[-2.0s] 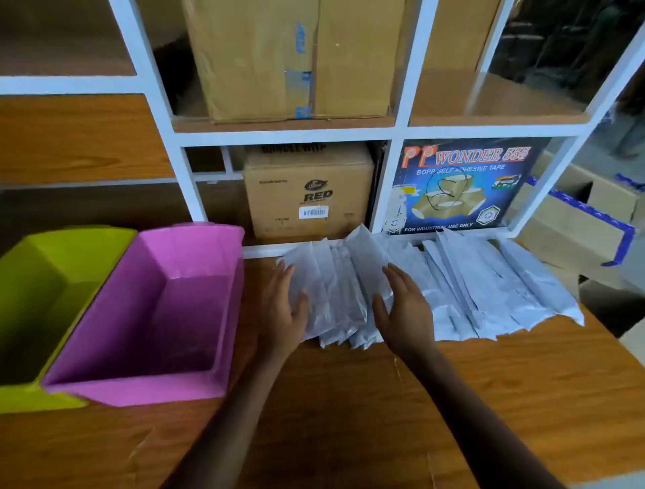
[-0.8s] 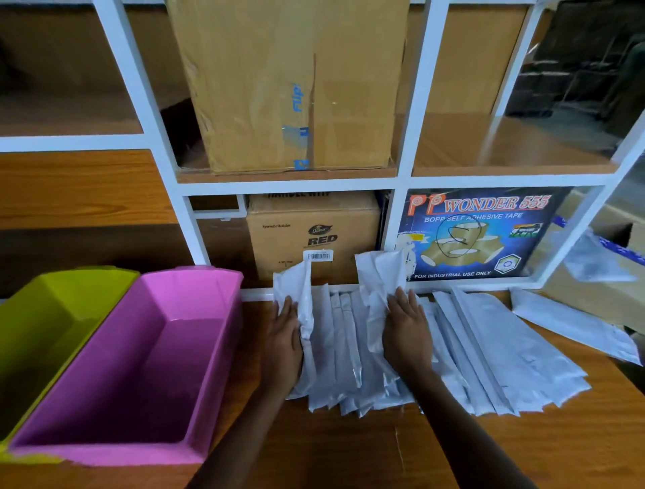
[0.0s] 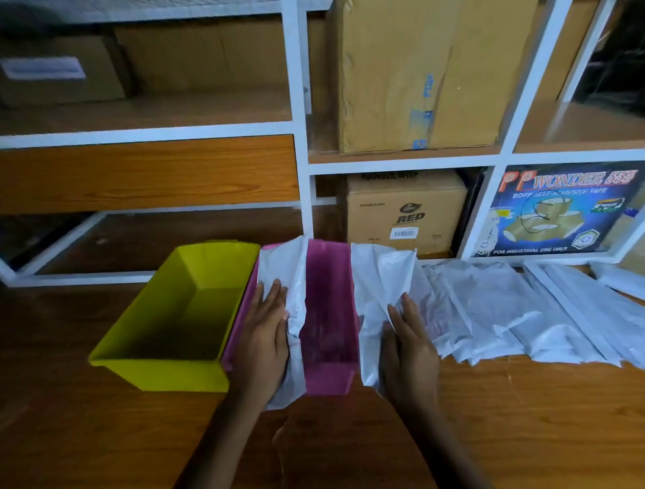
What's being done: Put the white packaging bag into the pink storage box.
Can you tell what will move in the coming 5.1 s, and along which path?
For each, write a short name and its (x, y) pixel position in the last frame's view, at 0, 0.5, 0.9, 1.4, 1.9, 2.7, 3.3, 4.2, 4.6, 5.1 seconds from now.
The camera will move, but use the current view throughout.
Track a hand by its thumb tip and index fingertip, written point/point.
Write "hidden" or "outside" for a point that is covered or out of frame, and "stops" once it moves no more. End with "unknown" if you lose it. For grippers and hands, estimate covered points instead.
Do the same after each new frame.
white packaging bag: (285, 318) (276, 298) (276, 324) (281, 333) (277, 331) (278, 320) stops
white packaging bag: (379, 311) (311, 295) (316, 323) (320, 330) (318, 330) (315, 321) stops
white packaging bag: (626, 304) (626, 304) (626, 304) (626, 304) (626, 304) (626, 304) (626, 304) (605, 283) (629, 262) (523, 338)
white packaging bag: (621, 279) (621, 279) (621, 279) (621, 279) (621, 279) (621, 279) (621, 279) outside outside (610, 380)
left hand: (286, 313)/(286, 289) (275, 293)/(280, 284) (283, 318)/(283, 315) (286, 322)/(289, 300) (289, 311)/(290, 280) (479, 283)/(465, 255) (634, 276)/(619, 259) (605, 278)/(596, 269) (616, 259)/(622, 241) (513, 323)/(518, 295)
right hand: (389, 326)/(387, 307) (317, 297)/(313, 302) (309, 316)/(315, 313) (317, 325)/(319, 313) (313, 314)/(314, 306) (530, 304)/(535, 283) outside outside outside (619, 361)/(618, 382)

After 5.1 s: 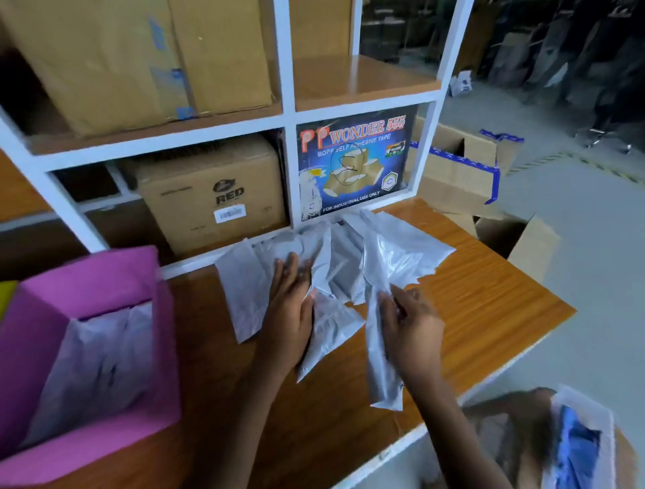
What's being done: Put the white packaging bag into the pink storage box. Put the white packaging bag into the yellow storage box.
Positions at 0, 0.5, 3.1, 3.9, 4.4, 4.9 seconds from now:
white packaging bag: (314, 302) (158, 417) outside outside stops
white packaging bag: (383, 315) (254, 389) outside outside hidden hidden
left hand: (309, 289)/(309, 260) (135, 418)/(132, 365) outside outside (223, 399)/(216, 355) (239, 285)/(225, 262)
right hand: (387, 296)/(388, 314) (248, 359)/(244, 351) outside outside/(141, 431) (283, 393)/(294, 355) (298, 267)/(304, 246)

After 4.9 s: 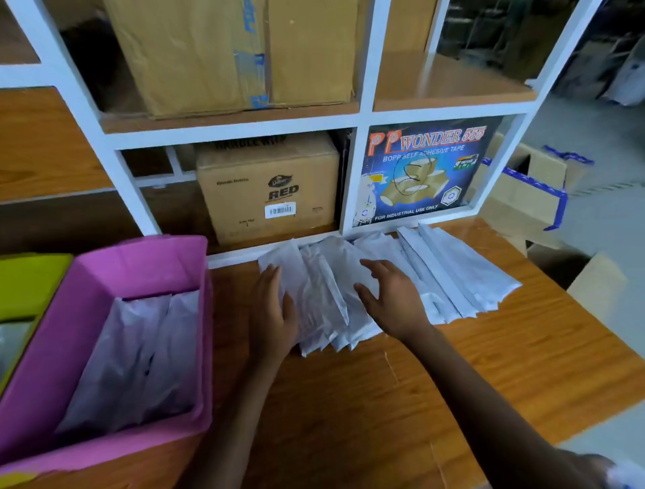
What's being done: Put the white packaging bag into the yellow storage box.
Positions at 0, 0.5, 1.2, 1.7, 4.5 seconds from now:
white packaging bag: (287, 287) (292, 298) (294, 283) (284, 324) (118, 362)
white packaging bag: (348, 277) (341, 277) (345, 273) (351, 301) (158, 355)
left hand: (289, 294)/(278, 266) (300, 274)/(278, 272) (284, 270)/(280, 258) (286, 309)/(299, 296) (117, 356)/(132, 320)
right hand: (356, 284)/(363, 261) (334, 278)/(344, 269) (353, 257)/(347, 249) (357, 306)/(353, 295) (139, 325)/(152, 317)

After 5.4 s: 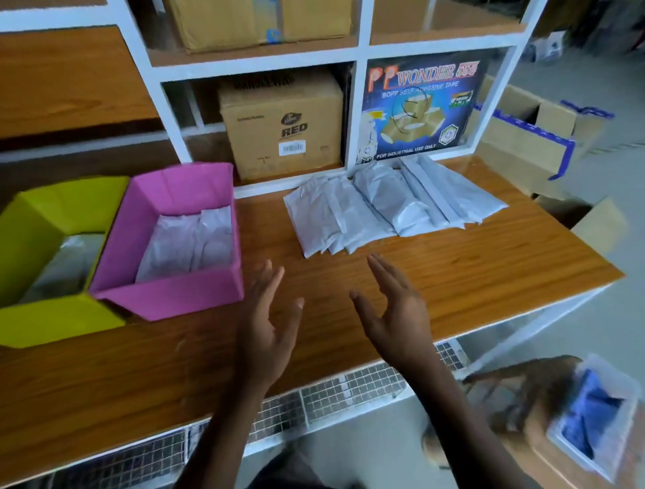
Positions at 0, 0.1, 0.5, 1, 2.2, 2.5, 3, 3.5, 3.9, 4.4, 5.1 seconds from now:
white packaging bag: (306, 220) (306, 220) (306, 220) (305, 218) (309, 242) (280, 289) (107, 305) (13, 238) (75, 270) stops
white packaging bag: (348, 212) (348, 212) (348, 212) (349, 209) (371, 225) (352, 275) (201, 276) (62, 229) (99, 254) (103, 260) (108, 267)
left hand: (300, 297)/(286, 270) (306, 292)/(293, 268) (308, 217)/(298, 206) (317, 208)/(309, 199) (314, 236)/(318, 224) (290, 286)/(289, 262) (92, 303)/(91, 271) outside (43, 250)/(47, 243) unknown
right hand: (352, 290)/(367, 256) (361, 289)/(376, 257) (368, 227)/(379, 208) (344, 213)/(337, 203) (378, 228)/(380, 211) (362, 281)/(361, 259) (202, 281)/(204, 254) (41, 220)/(47, 208) (64, 248)/(77, 243) unknown

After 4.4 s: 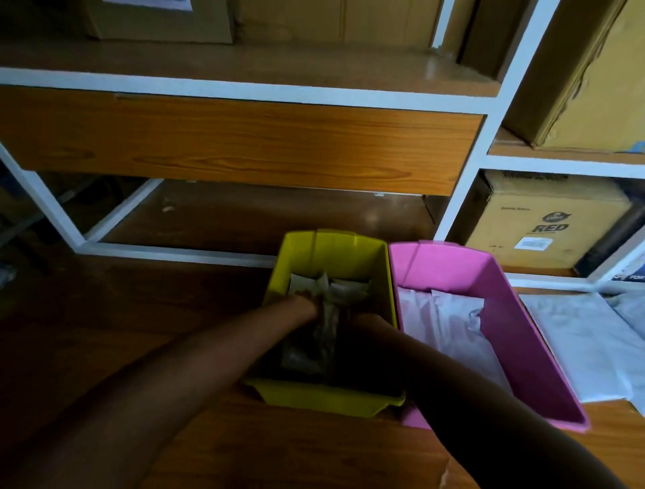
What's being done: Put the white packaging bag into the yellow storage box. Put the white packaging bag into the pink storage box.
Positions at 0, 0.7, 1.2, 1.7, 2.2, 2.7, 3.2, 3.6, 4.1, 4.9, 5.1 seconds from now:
white packaging bag: (304, 321) (307, 326) (299, 308) stops
white packaging bag: (353, 327) (354, 336) (351, 310) stops
white packaging bag: (569, 348) (569, 348) (569, 348) (569, 348) (569, 348) (569, 348) (570, 338) (624, 350) outside (507, 365) (474, 320)
white packaging bag: (638, 356) (638, 356) (638, 356) (638, 356) (638, 356) (638, 356) (622, 341) outside outside outside (551, 325)

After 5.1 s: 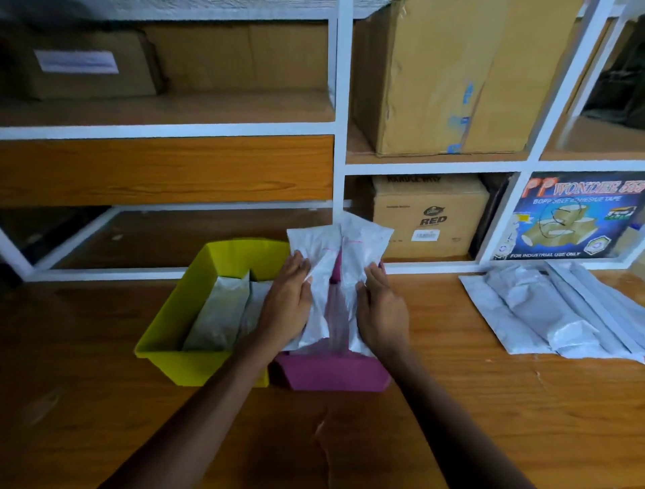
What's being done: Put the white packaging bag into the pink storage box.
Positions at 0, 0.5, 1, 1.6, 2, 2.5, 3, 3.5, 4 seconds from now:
white packaging bag: (310, 284) (311, 322) (314, 325) (312, 323) (309, 312) stops
white packaging bag: (361, 280) (349, 310) (353, 317) (352, 318) (357, 314) stops
left hand: (307, 279)/(307, 257) (319, 303)/(316, 273) (313, 323)/(320, 282) (317, 313)/(315, 278) (343, 277)/(329, 239) (502, 414)/(463, 362) (557, 418)/(520, 376) (574, 306)/(546, 282) (552, 287)/(524, 275)
right hand: (363, 283)/(361, 275) (347, 303)/(350, 292) (348, 314)/(345, 286) (348, 308)/(345, 284) (354, 293)/(360, 250) (544, 427)/(577, 376) (638, 442)/outside outside (622, 296)/(623, 286)

